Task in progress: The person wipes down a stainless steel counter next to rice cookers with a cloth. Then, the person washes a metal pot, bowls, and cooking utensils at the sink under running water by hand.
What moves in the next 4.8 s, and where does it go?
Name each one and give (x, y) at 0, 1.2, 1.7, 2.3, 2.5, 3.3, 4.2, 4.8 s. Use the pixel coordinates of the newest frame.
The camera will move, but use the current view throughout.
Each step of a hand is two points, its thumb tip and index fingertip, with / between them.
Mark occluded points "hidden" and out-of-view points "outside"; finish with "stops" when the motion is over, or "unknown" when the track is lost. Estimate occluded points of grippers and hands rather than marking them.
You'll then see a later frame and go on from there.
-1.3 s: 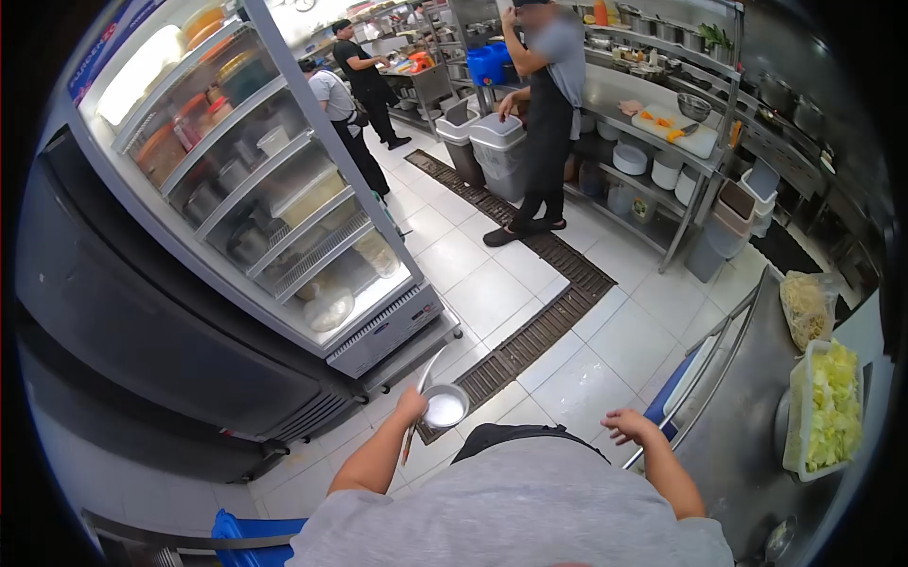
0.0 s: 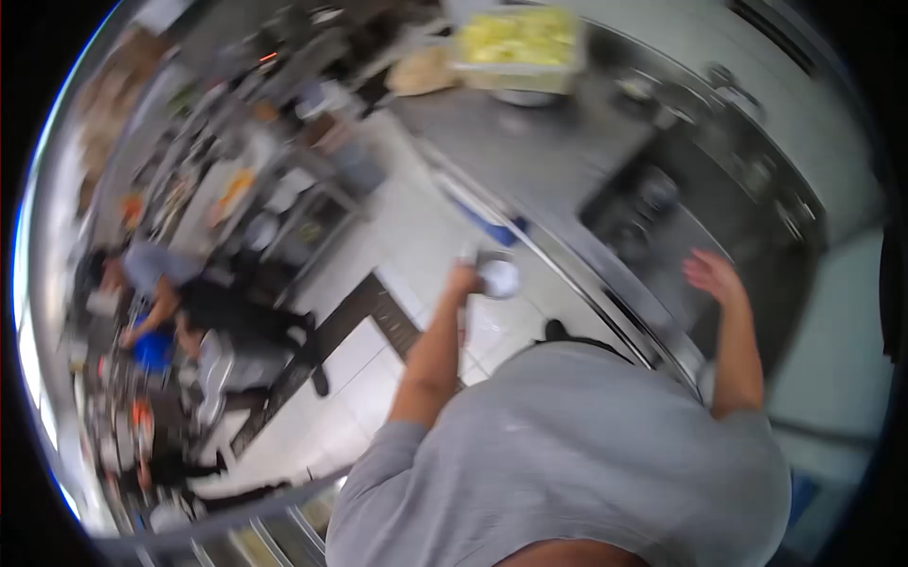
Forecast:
small steel bowl with white spoon and tongs: (494, 276) (451, 305) (498, 179) (682, 145) (685, 144) (691, 128) (695, 123) (695, 121)
steel saucepan with brown handle: (678, 125) (676, 105) (694, 121) (698, 131) (697, 134) (692, 135) (696, 130) (696, 127)
left hand: (472, 288)/(467, 286) (436, 309)/(427, 309) (507, 154)/(497, 138) (673, 125)/(668, 126) (686, 117)/(681, 115) (494, 265)/(485, 251) (204, 386)/(208, 325) (236, 122)/(298, 108)
right hand: (698, 250)/(691, 255) (694, 120)/(682, 123) (702, 139)/(699, 141) (706, 152)/(702, 155) (706, 154)/(701, 157) (708, 152)/(698, 153) (707, 143)/(699, 149) (706, 137)/(698, 153)

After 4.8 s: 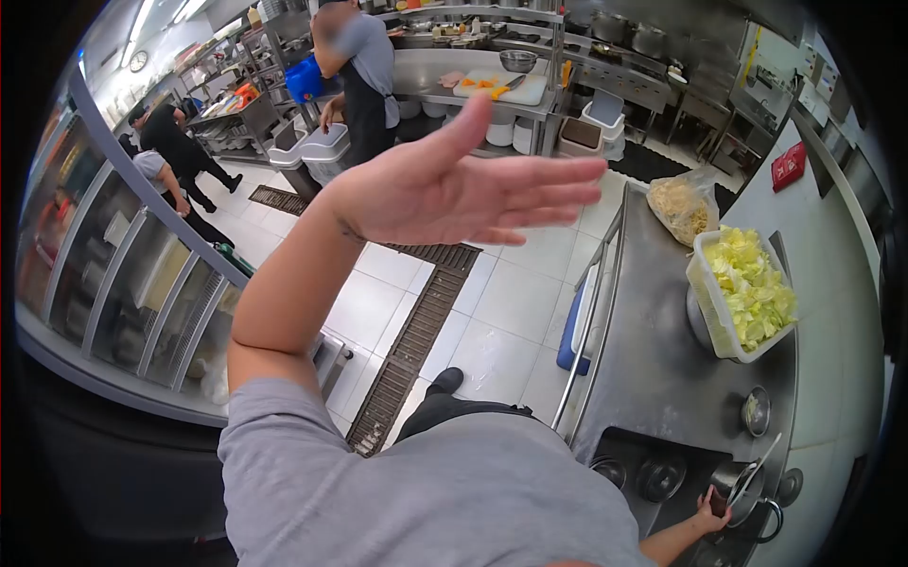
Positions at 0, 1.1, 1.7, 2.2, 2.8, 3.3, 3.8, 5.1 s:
small steel bowl with white spoon and tongs: (742, 488) (668, 379) (671, 372) (671, 372) (671, 372) (671, 372) (671, 372) (543, 320)
steel saucepan with brown handle: (736, 490) (666, 382) (665, 375) (665, 375) (665, 375) (665, 375) (665, 375) (552, 327)
left hand: (511, 127)/(575, 159) (356, 207)/(372, 147) (198, 251)/(243, 202) (149, 272)/(212, 253) (197, 302)/(221, 256) (470, 398)/(493, 372) (638, 401)/(631, 381) (482, 301)/(487, 279)
right hand: (730, 506)/(713, 504) (675, 405)/(678, 405) (298, 293)/(335, 186) (238, 305)/(300, 241) (292, 354)/(327, 283) (612, 462)/(627, 453) (712, 541)/(703, 547) (535, 351)/(526, 349)

